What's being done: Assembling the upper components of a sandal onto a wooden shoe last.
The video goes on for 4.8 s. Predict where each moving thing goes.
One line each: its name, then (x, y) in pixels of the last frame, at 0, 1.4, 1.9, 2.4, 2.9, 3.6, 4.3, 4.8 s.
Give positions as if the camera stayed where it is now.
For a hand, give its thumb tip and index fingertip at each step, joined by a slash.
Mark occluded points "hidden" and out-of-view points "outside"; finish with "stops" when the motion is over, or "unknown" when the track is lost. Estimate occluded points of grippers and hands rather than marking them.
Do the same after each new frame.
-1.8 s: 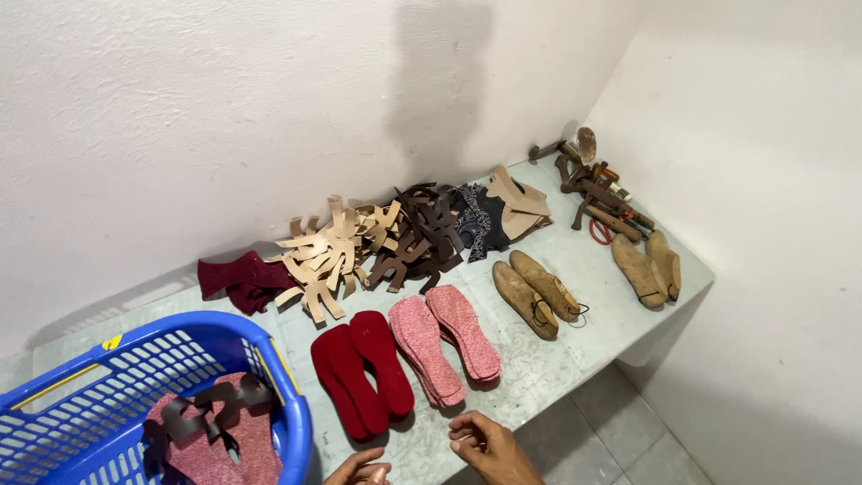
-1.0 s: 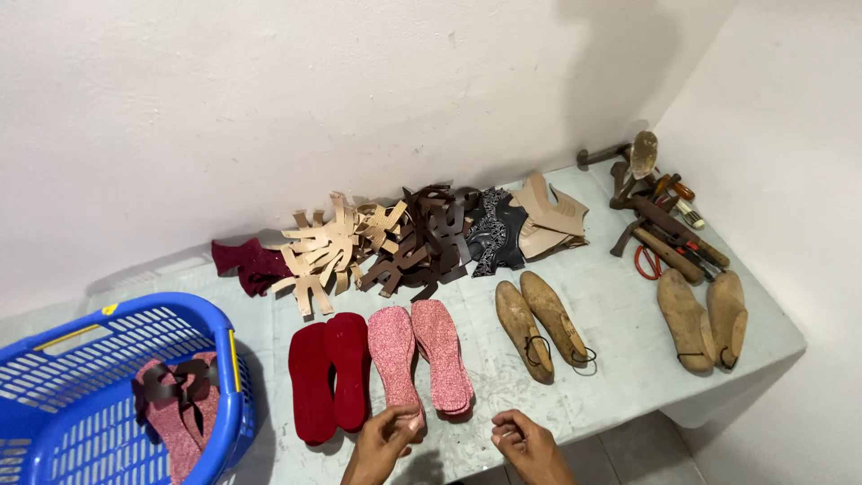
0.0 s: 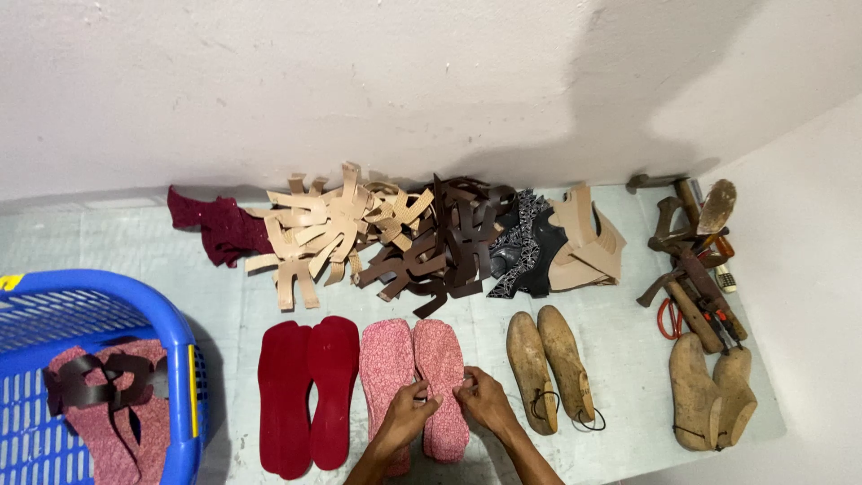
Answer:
pink speckled insole: (442, 388) (517, 399) (530, 380) (546, 378) (576, 364) (567, 348) (577, 338) (572, 328)
wooden shoe last with cord: (566, 364) (566, 364) (572, 350) (567, 354) (605, 338) (573, 352) (599, 362) (598, 361)
left hand: (440, 397)/(423, 382) (500, 402)/(492, 389) (513, 392)/(504, 382) (529, 387)/(519, 377) (556, 365)/(544, 351) (565, 372)/(544, 336) (676, 427)/(547, 327) (677, 439)/(594, 340)
right hand: (455, 390)/(467, 371) (575, 406)/(576, 396) (572, 385)/(592, 353) (568, 378)/(588, 354) (611, 385)/(616, 337) (589, 411)/(593, 347) (594, 423)/(602, 345) (595, 407)/(598, 342)

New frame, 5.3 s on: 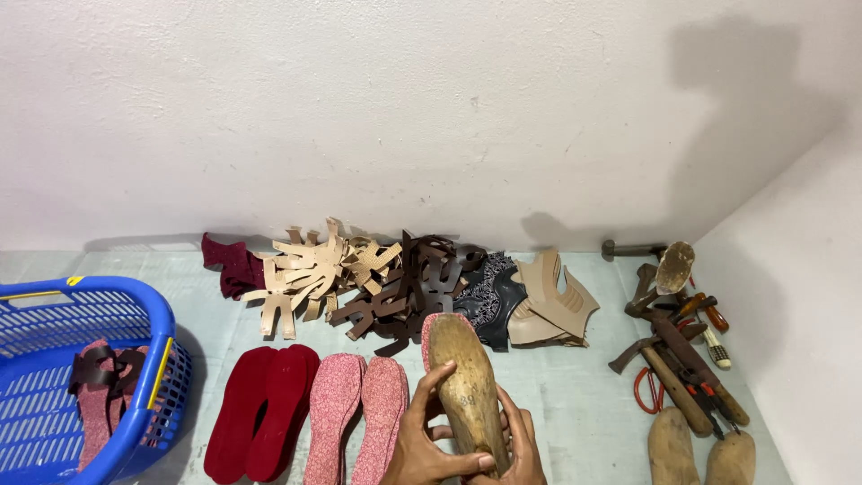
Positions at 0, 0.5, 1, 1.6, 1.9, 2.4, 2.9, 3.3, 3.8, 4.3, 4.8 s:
pink speckled insole: (428, 348) hidden hidden (397, 321) (414, 345) (440, 383) (456, 391) (457, 393) (410, 403) (379, 399) (338, 355)
wooden shoe last with cord: (469, 393) (424, 370) (427, 371) (398, 372) (397, 371) (412, 397) (430, 414) (426, 416) (380, 437) (352, 419) (316, 391)
left hand: (493, 454)/(453, 363) (435, 394)/(377, 335) (439, 395)/(377, 337) (400, 394)/(338, 343) (370, 377)/(339, 345) (371, 391)/(371, 347) (389, 408)/(400, 360) (398, 445)/(397, 359) (366, 472)/(349, 399) (356, 455)/(303, 394) (315, 423)/(293, 373)
right hand: (469, 467)/(498, 387) (456, 469)/(484, 400) (462, 443)/(493, 393) (488, 450)/(492, 452) (489, 470)/(484, 468) (492, 459)/(484, 455) (507, 451)/(497, 454) (492, 454)/(492, 464) (462, 451)/(459, 457) (472, 421)/(470, 428) (419, 381)/(420, 388)

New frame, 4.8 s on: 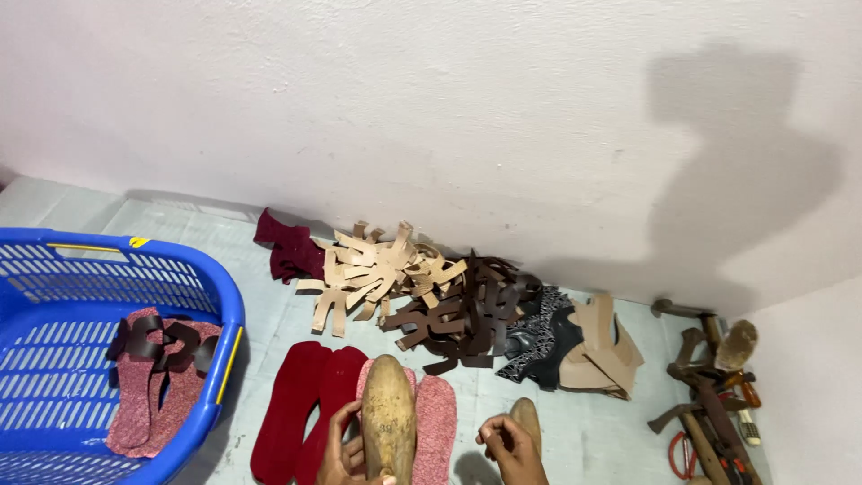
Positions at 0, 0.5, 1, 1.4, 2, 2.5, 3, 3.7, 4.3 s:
pink speckled insole: (411, 388) (359, 357) (363, 355) (366, 364) (393, 377) (435, 368) (432, 381) (428, 400) (466, 383)
wooden shoe last with cord: (388, 426) (375, 399) (377, 395) (381, 405) (404, 432) (420, 445) (415, 451) (428, 463) (435, 468)
dark brown H-shaped sandal upper: (428, 322) (428, 322) (419, 325) (426, 321) (456, 388) (435, 426) (448, 416) (453, 436) (459, 439)
left hand: (389, 466)/(355, 397) (371, 425)/(352, 379) (367, 417)/(357, 378) (369, 437)/(357, 383) (385, 446)/(379, 398) (388, 465)/(386, 415) (384, 474)/(394, 418) (403, 465)/(385, 433) (404, 480)/(408, 417)
right hand: (486, 428)/(483, 434) (422, 343)/(426, 344) (425, 326)/(417, 309) (441, 307)/(437, 291) (462, 405)/(454, 395) (434, 438)/(467, 380) (454, 433)/(471, 377) (461, 451)/(461, 394) (480, 454)/(512, 399)

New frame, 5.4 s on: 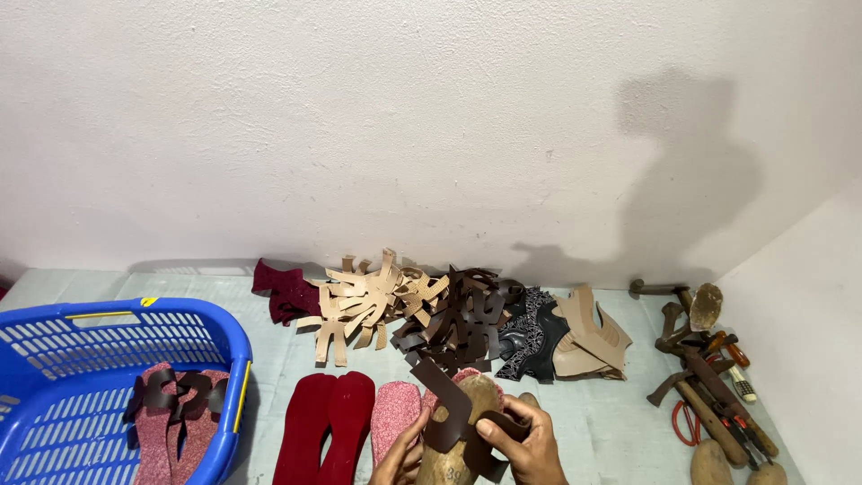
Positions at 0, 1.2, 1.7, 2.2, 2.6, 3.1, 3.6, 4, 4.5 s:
pink speckled insole: (474, 376) (469, 403) (470, 409) (470, 410) (470, 414) (469, 420) (467, 408) (464, 405) (458, 421)
dark brown H-shaped sandal upper: (465, 427) (458, 455) (455, 458) (455, 459) (451, 461) (447, 465) (448, 460) (448, 451) (452, 462)
left hand: (425, 465)/(422, 409) (428, 426)/(429, 401) (430, 420)/(411, 381) (423, 407)/(422, 404) (431, 407)/(431, 400) (433, 419)/(435, 410) (422, 401)/(436, 407) (463, 472)/(449, 409) (456, 468)/(449, 425)
right hand: (484, 422)/(479, 409) (475, 449)/(479, 416) (478, 455)/(481, 422) (475, 457)/(480, 426) (471, 460)/(476, 425) (468, 462)/(472, 426) (467, 456)/(472, 417) (469, 451)/(472, 413) (469, 461)/(471, 421)

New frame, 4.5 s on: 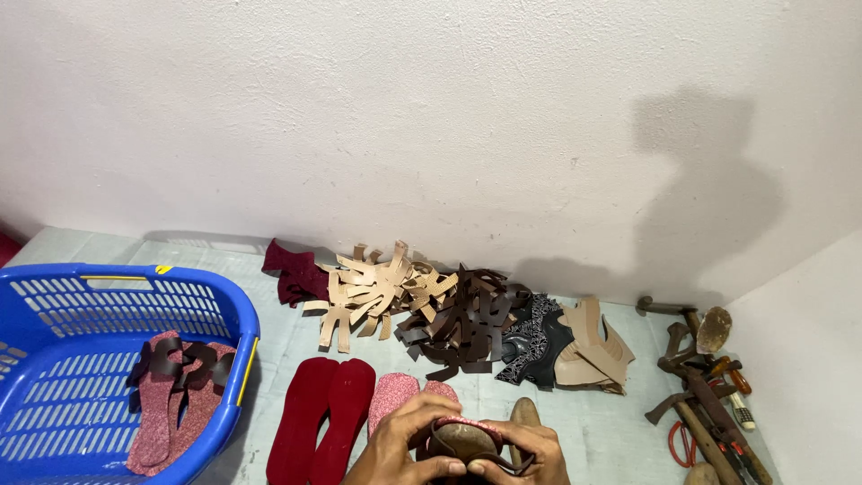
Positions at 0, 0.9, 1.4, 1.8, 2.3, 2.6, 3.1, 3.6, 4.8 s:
pink speckled insole: (466, 422) (462, 414) (449, 425) (452, 438) (464, 479) (463, 459) (454, 472) (433, 393) (422, 398)
wooden shoe last with cord: (463, 443) (457, 434) (444, 442) (447, 456) (449, 467) (451, 475) outside (447, 442) (435, 442)
dark brown H-shaped sandal upper: (458, 462) (468, 450) (464, 460) (471, 471) (491, 482) outside (493, 482) (454, 438) (446, 442)
left hand: (462, 468)/(458, 424) (457, 457)/(456, 420) (438, 469)/(438, 425) (442, 479)/(442, 434) (429, 482)/(449, 468) outside/(455, 484) (428, 470)/(445, 450) (434, 428)/(428, 407) (444, 426)/(440, 404)
right hand: (474, 462)/(479, 423) (472, 452)/(496, 417) (502, 436)/(509, 431) (502, 433)/(508, 430) (495, 473)/(503, 466) outside/(498, 484) (487, 463)/(481, 457) (446, 462)/(468, 391) (429, 466)/(449, 392)

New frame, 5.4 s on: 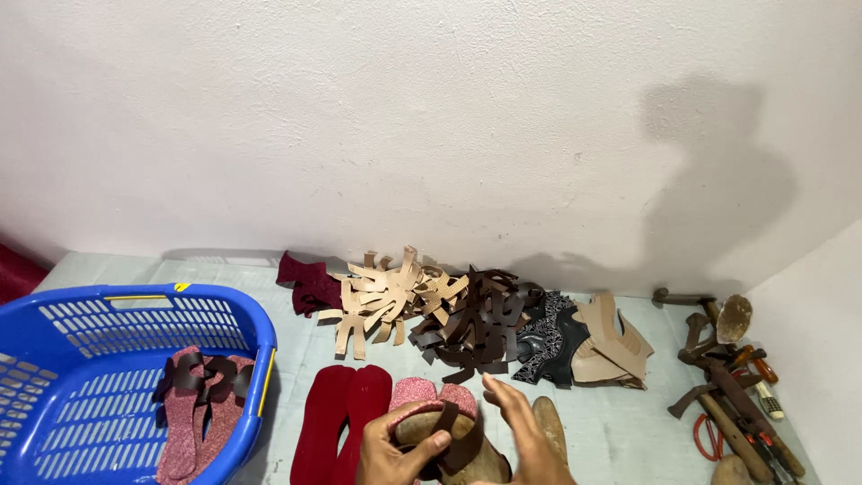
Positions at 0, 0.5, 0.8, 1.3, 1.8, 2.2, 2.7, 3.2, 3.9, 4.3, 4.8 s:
pink speckled insole: (420, 406) (410, 432) (399, 465) (405, 472) (399, 422) (444, 397) (445, 396) (369, 398) hidden hidden hidden
wooden shoe last with cord: (455, 447) (450, 463) (425, 480) (413, 484) (449, 455) (456, 446) (457, 447) (447, 415) (448, 380) (454, 392) (457, 391)
dark brown H-shaped sandal upper: (451, 446) (453, 461) (458, 477) (447, 480) (441, 447) (437, 423) (436, 423) (406, 415) (401, 417) (396, 423) (407, 433)
left hand: (444, 438)/(444, 413) (430, 460)/(433, 425) (401, 480)/(423, 448) outside/(426, 459) (425, 444)/(424, 423) (424, 413)/(424, 400) (419, 414)/(419, 397) (389, 389)/(409, 384) (376, 387)/(404, 387) (378, 391)/(410, 392) (391, 396)/(424, 399)
right hand: (455, 477)/(487, 371) (500, 447)/(502, 440) (498, 454)/(502, 451) (473, 462)/(470, 456) (468, 457)/(465, 425) (456, 481)/(491, 373) (452, 480)/(490, 373) (474, 451)/(485, 414) (450, 438)/(455, 431) (457, 433)/(460, 419) (457, 421)/(469, 406)

